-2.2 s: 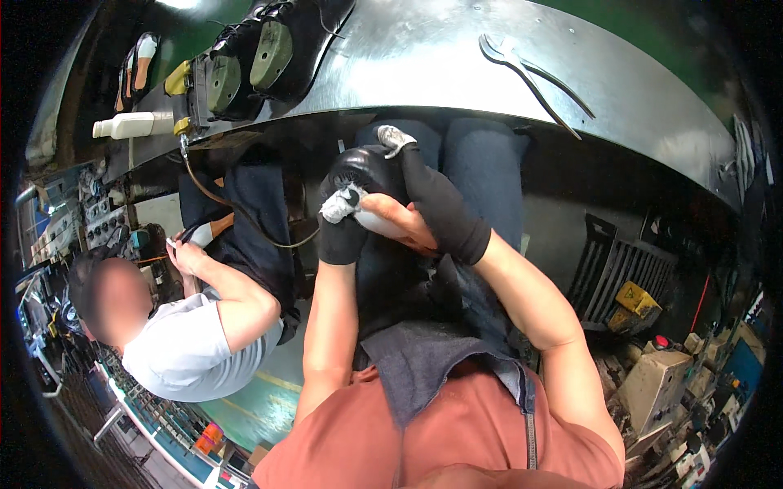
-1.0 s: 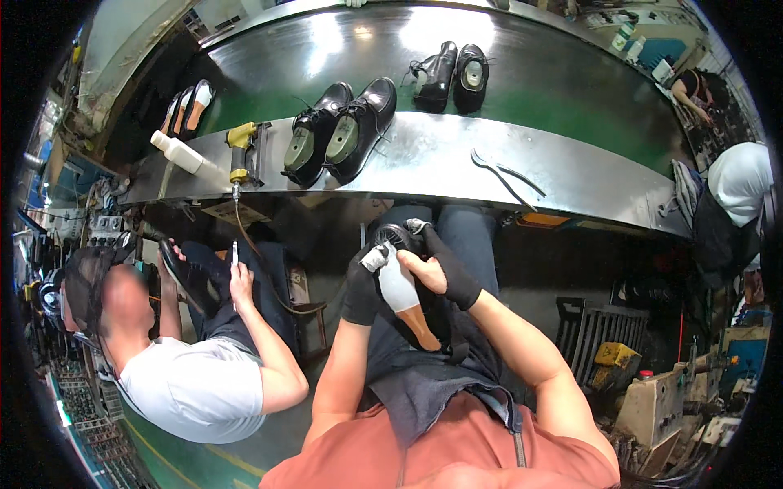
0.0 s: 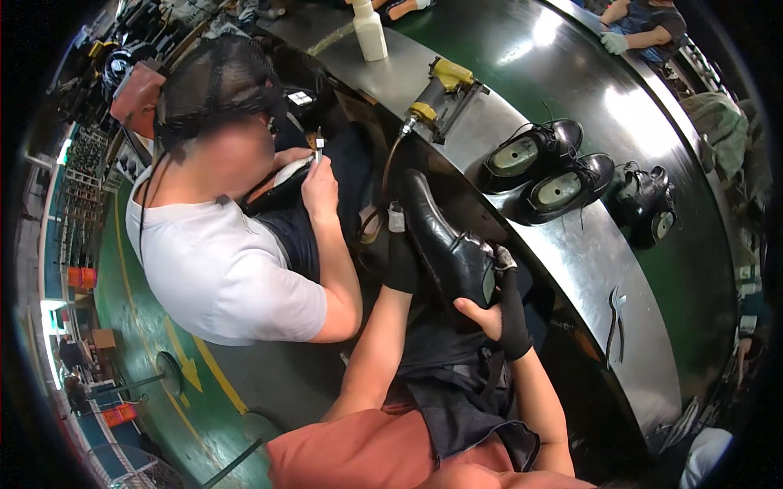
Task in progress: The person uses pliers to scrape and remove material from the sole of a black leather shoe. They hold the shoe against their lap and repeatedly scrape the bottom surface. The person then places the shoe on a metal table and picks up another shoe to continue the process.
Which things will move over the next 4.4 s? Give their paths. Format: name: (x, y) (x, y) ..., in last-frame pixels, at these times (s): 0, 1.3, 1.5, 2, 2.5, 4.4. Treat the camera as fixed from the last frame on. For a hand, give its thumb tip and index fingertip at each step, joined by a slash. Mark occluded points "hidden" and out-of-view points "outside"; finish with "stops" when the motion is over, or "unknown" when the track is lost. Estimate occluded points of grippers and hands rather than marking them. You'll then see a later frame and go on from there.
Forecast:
black leather lace-up shoe: (445, 244) (442, 266) (440, 269) (444, 265) (477, 296) (608, 264)
black leather lace-up shoe: (657, 218) (657, 218) (657, 218) (657, 218) (657, 218) (670, 241)
left hand: (399, 210)/(419, 197) (402, 226)/(414, 213) (412, 227)/(421, 213) (417, 230)/(424, 212) (475, 288)/(466, 247) (590, 311)/(593, 263)
right hand: (459, 301)/(497, 249) (465, 295)/(492, 245) (443, 269)/(457, 226) (453, 281)/(468, 237) (475, 343)/(514, 281) (665, 273)/(670, 270)

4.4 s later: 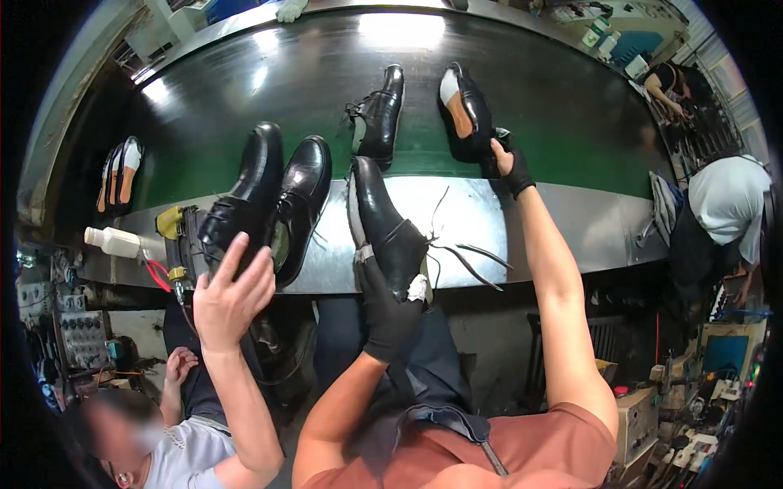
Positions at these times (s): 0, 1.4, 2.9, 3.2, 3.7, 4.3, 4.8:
black leather shoe with white and tan bottom: (127, 170) (127, 170) (176, 164) (208, 96) (393, 384) (369, 390) (372, 393)
left hand: (417, 280)/(368, 249) (235, 85)/(232, 80) (170, 152)/(167, 148) (189, 105)/(196, 96) (401, 406)/(387, 371) (366, 401)/(349, 365) (374, 411)/(353, 383)
right hand: (490, 141)/(494, 131) (430, 360)/(444, 342) (461, 353)/(465, 347) (431, 352)/(441, 344) (399, 416)/(414, 356) (385, 407)/(382, 369) (410, 390)/(404, 356)

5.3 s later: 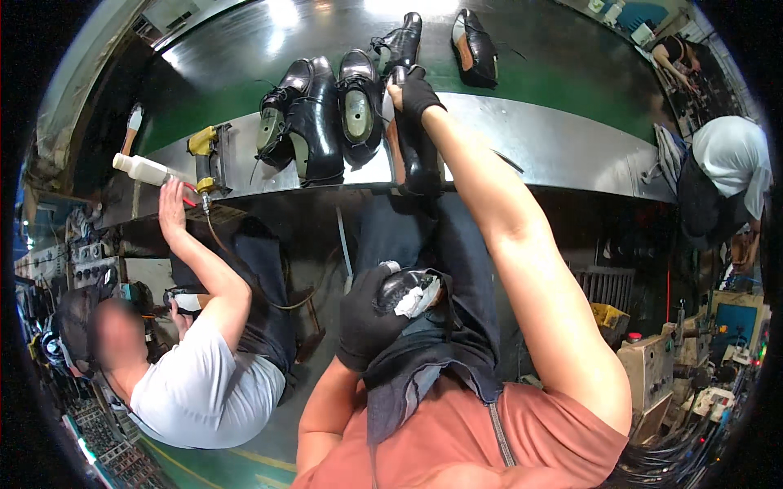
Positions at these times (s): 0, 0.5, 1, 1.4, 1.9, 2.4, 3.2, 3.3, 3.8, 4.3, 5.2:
black leather shoe with white and tan bottom: (409, 295) (406, 285) (416, 282) (408, 291) (412, 314) (421, 285) (434, 275) (432, 274) (414, 273) (409, 268) (405, 279)
metal pliers: (508, 161) (508, 161) (488, 170) (528, 226) (460, 320) (463, 315) (443, 319) (441, 318) (439, 312) (442, 306) (445, 309)
left hand: (415, 298)/(395, 270) (403, 289)/(386, 259) (406, 285)/(389, 252) (393, 297)/(375, 263) (400, 351)/(381, 323) (412, 338)/(390, 317) (434, 325)/(409, 295) (435, 326)/(418, 301) (425, 328)/(420, 311) (430, 324)/(422, 308) (400, 317)/(412, 313)
right hand: (388, 90)/(424, 73) (483, 179)/(500, 161) (493, 190)/(488, 170) (525, 243)/(519, 259) (472, 342)/(453, 340) (484, 334)/(483, 341) (468, 331)/(471, 322) (462, 332)/(473, 321) (452, 321)/(460, 306) stops

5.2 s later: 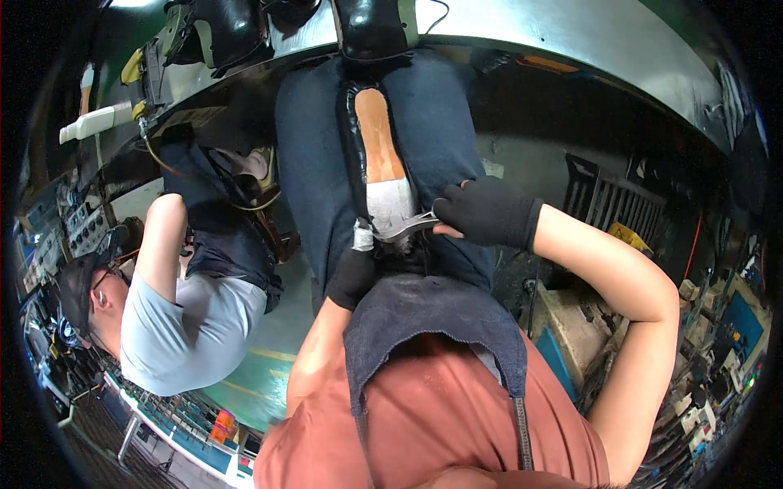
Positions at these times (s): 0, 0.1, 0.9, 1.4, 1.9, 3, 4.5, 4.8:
black leather shoe with white and tan bottom: (380, 167) (381, 166) (387, 164) (392, 163) (392, 165) (393, 164) (405, 164) (390, 164)
metal pliers: (414, 225) (414, 225) (400, 229) (423, 198) (424, 206) (418, 217) (402, 212) (449, 186)
left hand: (369, 221)/(388, 212) (379, 226)/(391, 218) (401, 239)/(395, 203) (410, 225)/(373, 192) (401, 221)/(392, 202) (400, 222)/(398, 188) (418, 217)/(376, 184) (403, 215)/(373, 184)
right hand: (438, 231)/(449, 212) (443, 234)/(454, 217) (416, 260)/(431, 237) (435, 206)/(459, 205) (444, 218)/(457, 204) (437, 228)/(451, 220) (409, 215)/(426, 211) (456, 211)/(472, 220)

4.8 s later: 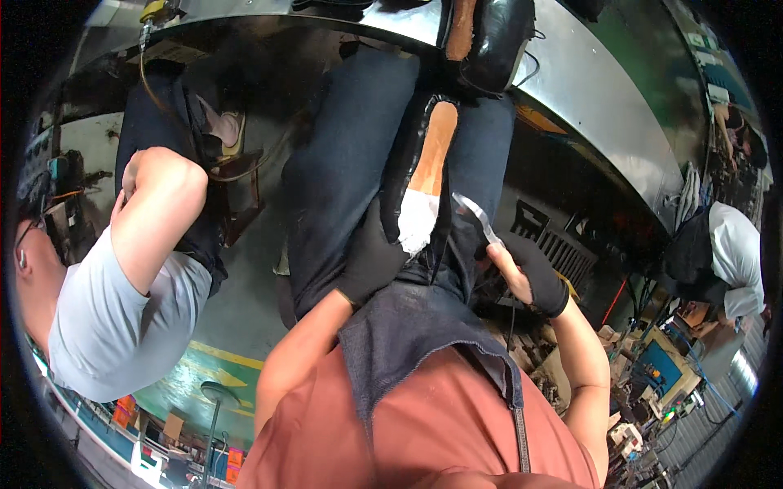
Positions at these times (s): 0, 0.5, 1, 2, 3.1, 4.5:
black leather shoe with white and tan bottom: (421, 181) (422, 182) (420, 190) (419, 188) (422, 188) (426, 251)
metal pliers: (481, 221) (427, 260) (430, 265) (454, 261) (427, 255) (443, 262)
left hand: (422, 235)/(393, 195) (409, 259)/(389, 219) (408, 264)/(396, 232) (404, 264)/(388, 233) (419, 268)/(394, 235) (426, 269)/(403, 225)
right hand: (489, 247)/(489, 255) (450, 272)/(465, 268) (449, 274)/(464, 258) (471, 261)/(489, 268) (451, 279)/(461, 263) (461, 290)/(452, 301)

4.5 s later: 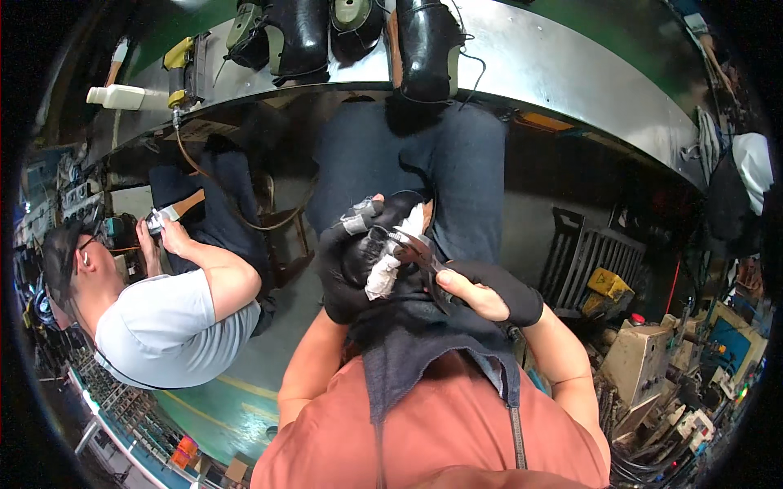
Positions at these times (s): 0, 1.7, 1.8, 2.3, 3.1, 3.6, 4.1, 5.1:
black leather shoe with white and tan bottom: (389, 241) (392, 241) (392, 233) (386, 205) (385, 214) (390, 213) (397, 218) (403, 203)
metal pliers: (422, 256) (430, 266) (430, 266) (414, 226) (425, 221) (438, 238) (439, 253) (433, 250)
left hand: (395, 258)/(362, 221) (405, 259)/(384, 226) (404, 254)/(377, 218) (389, 213)/(358, 192) (396, 218)/(374, 198) (410, 246)/(378, 204) (414, 248)/(376, 212) (413, 243)/(399, 206)
right hand: (440, 277)/(444, 294) (440, 289)/(445, 298) (439, 290)/(443, 298) (430, 247)/(438, 269) (447, 237)/(454, 244) (453, 254)/(458, 258) (450, 270)/(455, 277) (448, 265)/(441, 280)

